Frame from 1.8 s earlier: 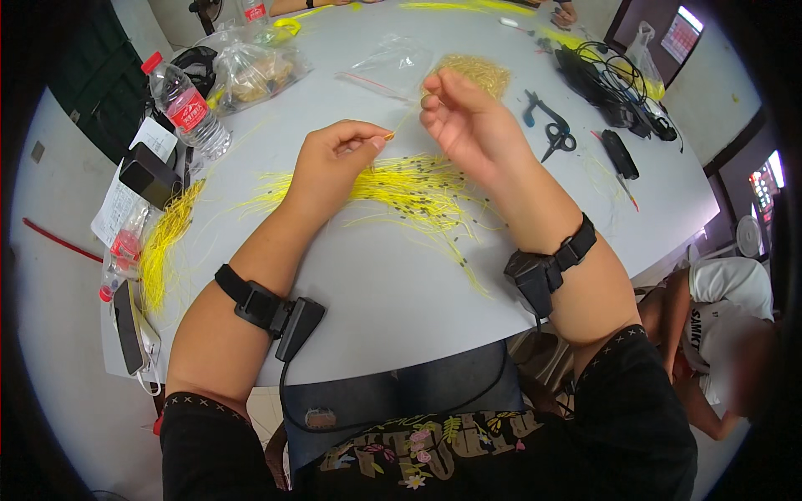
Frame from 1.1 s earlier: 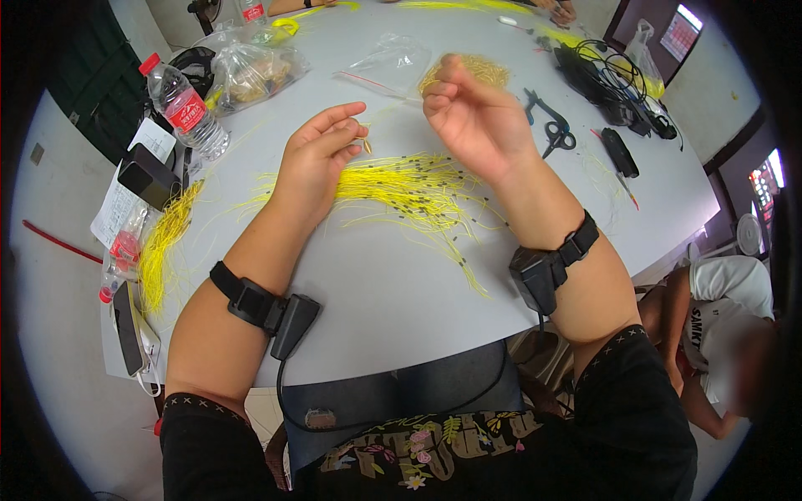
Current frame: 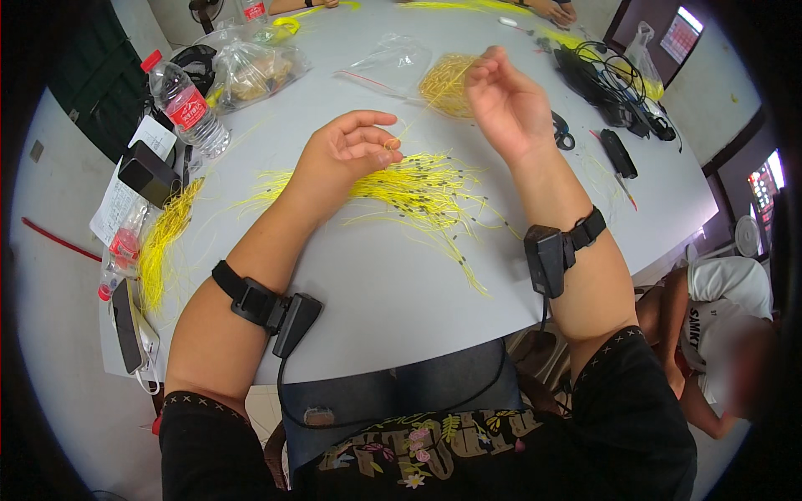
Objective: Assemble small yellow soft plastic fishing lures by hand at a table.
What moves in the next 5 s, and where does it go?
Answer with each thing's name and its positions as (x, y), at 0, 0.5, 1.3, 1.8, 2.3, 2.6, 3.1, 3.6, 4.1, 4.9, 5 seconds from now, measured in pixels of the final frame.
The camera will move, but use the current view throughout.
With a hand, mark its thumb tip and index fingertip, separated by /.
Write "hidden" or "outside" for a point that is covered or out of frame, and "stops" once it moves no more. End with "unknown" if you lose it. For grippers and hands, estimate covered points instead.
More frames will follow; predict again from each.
yellow lure strand with tan rubber piece: (399, 142) (370, 123) (385, 125) (395, 141) (396, 152) (383, 141) (387, 140) (392, 138) (392, 142) (392, 132) (391, 133)
left hand: (393, 161)/(396, 126) (363, 138)/(365, 110) (378, 141)/(381, 131) (386, 149)/(390, 145) (388, 157)/(389, 160) (380, 150)/(383, 152) (385, 145)/(388, 143) (387, 143)/(392, 143) (386, 151)/(391, 153) (391, 142)/(391, 139) (390, 142)/(390, 137)
right hand: (507, 55)/(499, 53) (504, 57)/(498, 56) (510, 56)/(506, 53) (509, 56)/(503, 51) (505, 59)/(497, 55) (504, 56)/(493, 53) (400, 139)/(382, 122) (405, 135)/(401, 135) (402, 144)/(400, 144) (408, 122)/(408, 126) (406, 127)/(405, 128)

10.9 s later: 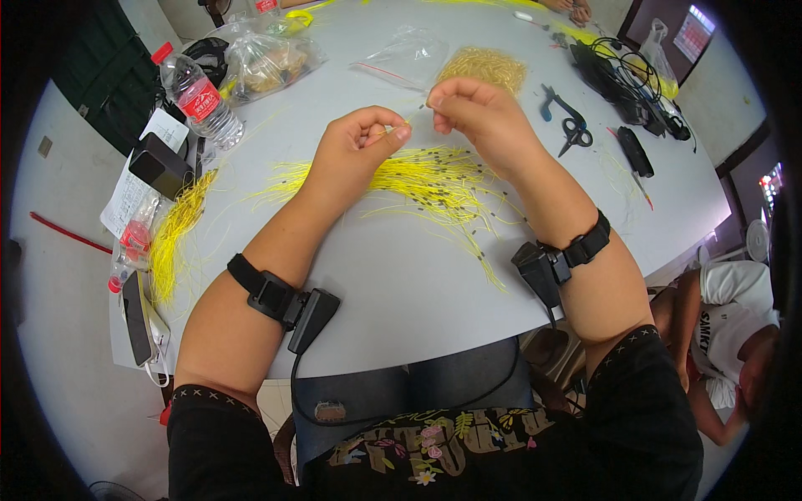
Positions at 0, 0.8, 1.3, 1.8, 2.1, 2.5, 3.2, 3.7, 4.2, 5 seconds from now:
yellow lure strand with tan rubber piece: (412, 118) (418, 131) (424, 133) (424, 122) (421, 120) (409, 124) (407, 126) (415, 128) (405, 141) (402, 145)
left hand: (409, 134)/(404, 134) (407, 136)/(414, 149) (405, 141)/(407, 158) (414, 137)/(422, 139) (412, 137)/(418, 132) (407, 131)/(411, 130) (411, 138)/(402, 123) (405, 129)/(408, 133) (400, 122)/(404, 124) (382, 98)/(378, 80)
right hand: (435, 103)/(429, 106) (428, 105)/(422, 120) (450, 78)/(456, 100) (474, 66)/(479, 85) (447, 86)/(461, 100) (423, 125)/(421, 128) (420, 134)/(418, 134) (422, 124)/(421, 127) (415, 146)/(407, 143) (411, 139)/(402, 138)

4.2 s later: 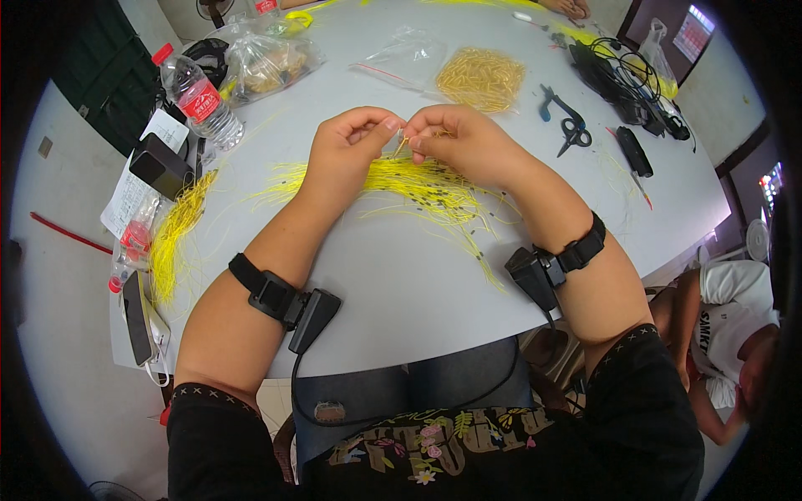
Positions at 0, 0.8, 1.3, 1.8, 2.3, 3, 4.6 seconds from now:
yellow lure strand with tan rubber piece: (403, 140) (401, 144) (411, 125) (403, 128) (393, 136) (415, 114) (408, 121)
left hand: (398, 122)/(403, 123) (380, 98)/(376, 80) (667, 469)/(677, 451) outside/(659, 492) (672, 411)/(647, 404) (660, 477)/(654, 451) unknown
right hand: (414, 146)/(406, 143) (410, 139)/(400, 138) (419, 124)/(414, 122) (413, 128)/(405, 125) (404, 134)/(396, 132) (423, 113)/(415, 111) (415, 117)/(407, 114)

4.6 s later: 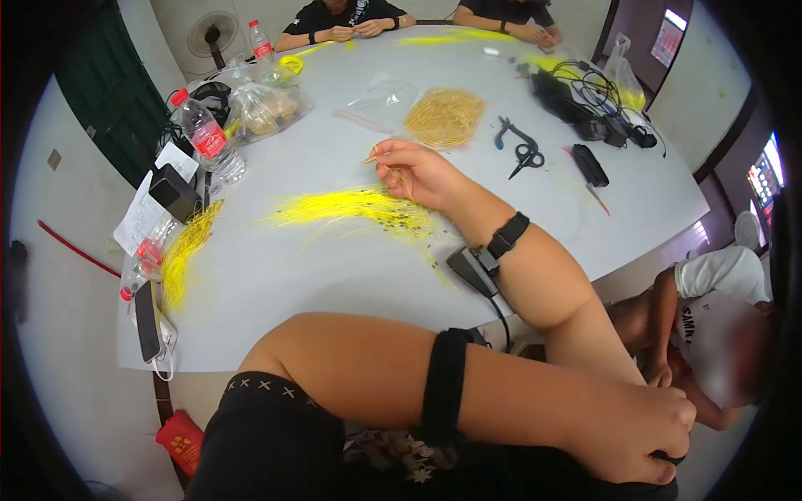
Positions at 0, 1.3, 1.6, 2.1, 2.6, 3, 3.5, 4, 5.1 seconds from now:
left hand: (657, 475)/(643, 456) (672, 453)/(652, 445) (628, 455)/(605, 443) (650, 428)/(628, 426) (648, 435)/(634, 432) (667, 441)/(653, 442) (680, 427)/(657, 428) (694, 404)/(647, 416) (666, 427)/(626, 423)

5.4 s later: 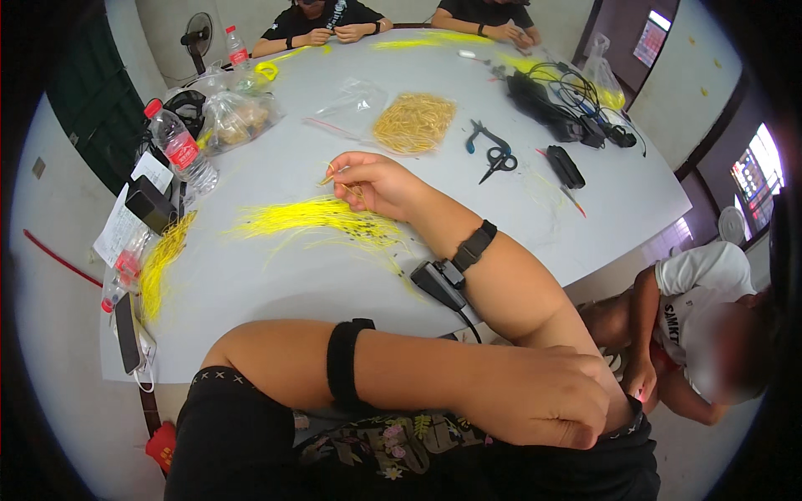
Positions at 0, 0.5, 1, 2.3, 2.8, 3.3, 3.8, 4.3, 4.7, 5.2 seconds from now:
left hand: (586, 449)/(570, 437) (632, 450)/(623, 438) (588, 467)/(566, 460) (570, 459)/(565, 433) (596, 466)/(603, 437) (543, 465)/(556, 441) (535, 444)/(545, 431) (383, 212)/(384, 227) (444, 373)/(445, 363) (438, 384)/(435, 372)

